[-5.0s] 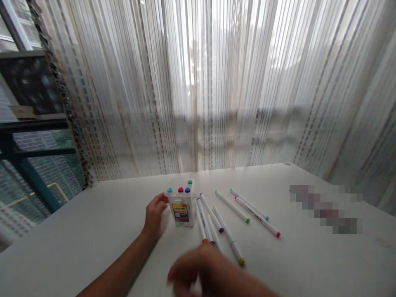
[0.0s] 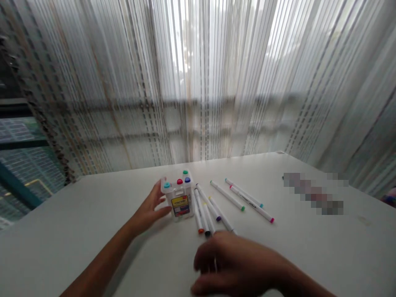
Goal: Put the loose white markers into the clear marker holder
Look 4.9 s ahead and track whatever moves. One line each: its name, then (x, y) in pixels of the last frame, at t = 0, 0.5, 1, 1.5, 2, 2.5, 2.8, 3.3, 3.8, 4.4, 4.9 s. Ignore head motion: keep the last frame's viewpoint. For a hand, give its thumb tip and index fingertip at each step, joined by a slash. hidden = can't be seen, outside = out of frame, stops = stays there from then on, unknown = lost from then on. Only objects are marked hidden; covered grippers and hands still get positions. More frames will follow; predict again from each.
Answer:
white marker with purple cap: (209, 204) (209, 204) (210, 183) (161, 163) (163, 181) stops
white marker with yellow cap: (222, 215) (222, 215) (222, 215) (222, 215) (222, 215) (221, 213) (221, 212) (207, 170) (164, 169) (165, 175) (165, 175)
left hand: (174, 203)/(169, 181) (183, 198)/(172, 179) (181, 204)/(177, 190) (180, 205)/(178, 188) (180, 205)/(177, 188) (181, 204)/(177, 192) (180, 205)/(175, 195) (180, 205)/(176, 192) stops

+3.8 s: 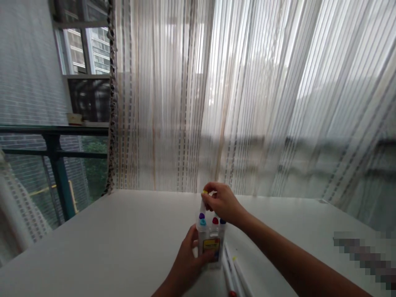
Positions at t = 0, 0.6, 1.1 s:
right hand: (203, 194)/(203, 198) (212, 201)/(207, 205) (260, 227)/(256, 230)

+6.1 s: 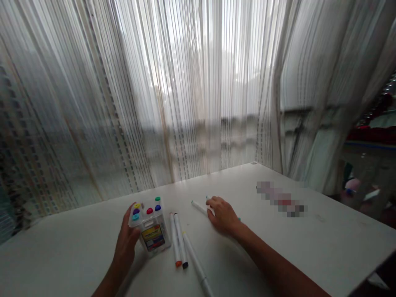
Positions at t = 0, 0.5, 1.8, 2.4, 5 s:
white marker with green cap: (209, 213) (210, 214) (141, 195) (144, 208) (144, 208)
left hand: (138, 222)/(137, 204) (153, 229)/(148, 225) (154, 227)/(151, 210) (155, 227)/(152, 211) (155, 233)/(152, 227)
right hand: (209, 208)/(206, 206) (213, 215)/(210, 214) (142, 205)/(139, 206) (150, 193)/(148, 194) (190, 235)/(188, 235)

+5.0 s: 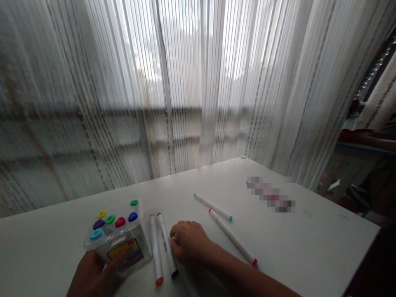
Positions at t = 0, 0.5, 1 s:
left hand: (128, 246)/(125, 236) (129, 248)/(121, 246) (127, 247)/(125, 237)

